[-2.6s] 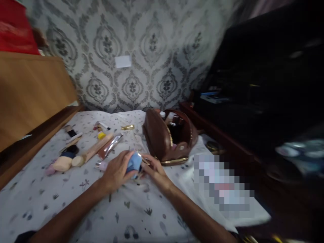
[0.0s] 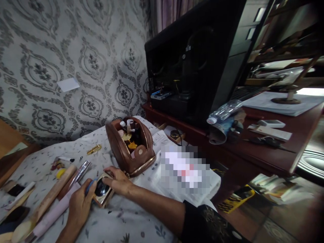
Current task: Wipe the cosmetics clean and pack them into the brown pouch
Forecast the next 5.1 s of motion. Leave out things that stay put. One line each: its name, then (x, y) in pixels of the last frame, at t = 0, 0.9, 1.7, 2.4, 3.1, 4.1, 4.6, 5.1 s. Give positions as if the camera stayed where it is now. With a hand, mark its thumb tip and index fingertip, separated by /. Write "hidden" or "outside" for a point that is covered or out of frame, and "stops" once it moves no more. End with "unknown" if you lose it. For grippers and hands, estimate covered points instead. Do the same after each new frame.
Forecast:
square gold bottle with round black cap: (102, 190) (101, 192) (100, 186) (100, 186) (101, 181) (93, 185) (96, 180) (96, 179)
blue wiping cloth: (91, 187) (89, 185) (90, 184) (83, 194) (89, 190) (81, 196) (87, 189) (87, 191)
left hand: (95, 182)/(95, 186) (92, 182)/(94, 182) (95, 192)/(91, 172) (86, 185)/(86, 177) (92, 188)/(89, 170) (81, 180)/(82, 176) (88, 189)/(84, 170) (88, 184)/(86, 171)
right hand: (101, 182)/(101, 172) (100, 182)/(102, 173) (102, 178)/(107, 171) (94, 194)/(100, 171) (101, 173)/(105, 170) (96, 186)/(102, 170) (97, 187)/(102, 169) (101, 175)/(105, 169)

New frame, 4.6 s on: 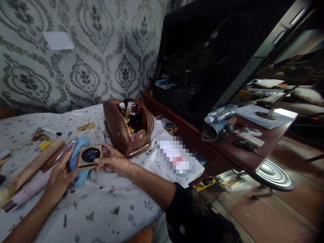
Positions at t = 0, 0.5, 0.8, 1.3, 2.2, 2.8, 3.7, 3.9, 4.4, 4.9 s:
square gold bottle with round black cap: (90, 157) (90, 155) (89, 156) (93, 159) (97, 160) (95, 161) (92, 166) (94, 165) (96, 159) (94, 160)
blue wiping cloth: (79, 163) (78, 165) (76, 166) (82, 160) (89, 161) (88, 161) (88, 158) (87, 162) (84, 175) (82, 160)
left hand: (81, 164)/(76, 145) (81, 159)/(78, 146) (77, 157)/(77, 148) (87, 166)/(85, 156) (85, 166)/(91, 158) (84, 161)/(92, 153) (82, 167)/(93, 159) (81, 171)/(92, 169) (78, 179)/(84, 185) (76, 165)/(84, 165)
right hand: (93, 163)/(97, 147) (97, 152)/(100, 147) (90, 162)/(99, 150) (85, 175)/(92, 145) (85, 179)/(95, 145) (87, 180)/(92, 151) (88, 180)/(90, 149) (89, 180)/(90, 149) (92, 176)/(93, 146) (94, 171)/(94, 142)

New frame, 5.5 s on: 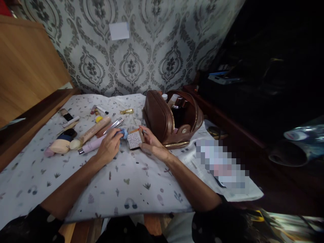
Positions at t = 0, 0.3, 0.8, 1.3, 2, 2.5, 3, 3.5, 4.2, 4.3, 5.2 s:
square gold bottle with round black cap: (136, 139) (133, 141) (132, 141) (132, 137) (133, 142) (130, 145) (134, 142) (143, 134) (136, 143) (135, 142) (134, 133)
blue wiping cloth: (123, 134) (126, 132) (126, 131) (119, 138) (123, 139) (124, 134) (131, 133) (137, 137) (130, 128) (128, 127) (122, 150)
left hand: (118, 138)/(125, 137) (122, 138)/(129, 135) (124, 137)/(129, 130) (125, 136)/(125, 126) (128, 137)/(128, 130) (126, 137)/(128, 131) (126, 141)/(134, 135) (131, 151)/(142, 145) (124, 142)/(134, 131) (123, 139)/(131, 128) (126, 135)/(129, 131)
right hand: (138, 145)/(138, 125) (134, 148)/(135, 125) (134, 145)/(136, 128) (140, 137)/(136, 131) (131, 152)/(133, 128) (129, 158)/(131, 136) (131, 145)/(137, 135) (145, 130)/(138, 133) (139, 137)/(132, 140) (140, 138)/(132, 141) (141, 135)/(137, 137)

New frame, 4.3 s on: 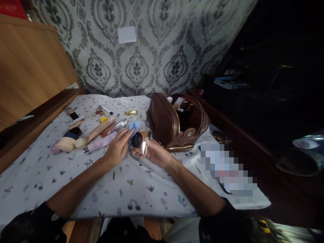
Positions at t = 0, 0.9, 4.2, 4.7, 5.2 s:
square gold bottle with round black cap: (140, 143) (140, 134) (184, 118) (184, 117) (188, 117)
blue wiping cloth: (133, 128) (127, 150) hidden hidden (167, 129)
right hand: (146, 139)/(137, 142) (147, 136)/(142, 138) (191, 122)/(185, 121) (196, 129)/(179, 118) (198, 133)/(182, 116)

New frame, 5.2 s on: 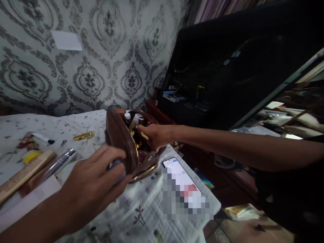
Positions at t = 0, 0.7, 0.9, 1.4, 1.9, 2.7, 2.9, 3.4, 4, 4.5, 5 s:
square gold bottle with round black cap: (144, 137) (146, 138) (146, 138) (146, 137) (146, 143) (146, 145) hidden hidden hidden hidden hidden
blue wiping cloth: (116, 169) (128, 144) (127, 144) (122, 146) (119, 147) (117, 147) (117, 147) (118, 147) (119, 146) hidden hidden
left hand: (123, 172)/(120, 177) (141, 164)/(141, 167) (140, 162)/(140, 167) (138, 166)/(137, 168) (139, 164)/(139, 164) (140, 161)/(142, 163) (141, 160)/(143, 162) (142, 161)/(142, 163) (143, 160)/(144, 164) (136, 156)/(139, 162) unknown
right hand: (155, 154)/(139, 136) (157, 153)/(141, 136) (158, 152)/(141, 134) (156, 154)/(142, 135) (158, 153)/(143, 138) (153, 147)/(142, 139) (151, 146)/(147, 146) (150, 146)/(144, 145) (149, 146)/(144, 147) (151, 146)/(149, 150) (155, 150)/(157, 154)

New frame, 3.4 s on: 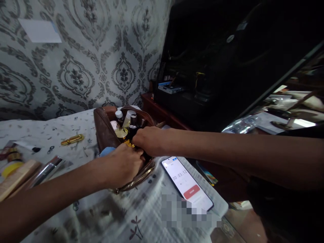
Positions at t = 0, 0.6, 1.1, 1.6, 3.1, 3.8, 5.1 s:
blue wiping cloth: (107, 151) (107, 150) hidden hidden hidden hidden outside
left hand: (136, 165)/(136, 167) (136, 164)/(138, 169) (125, 162)/(129, 169) unknown
right hand: (143, 148)/(138, 146) (142, 148)/(138, 149) (144, 148)/(143, 152) (148, 152)/(152, 157) (166, 191)/(142, 177) (153, 202)/(137, 185) (38, 207)/(54, 195)

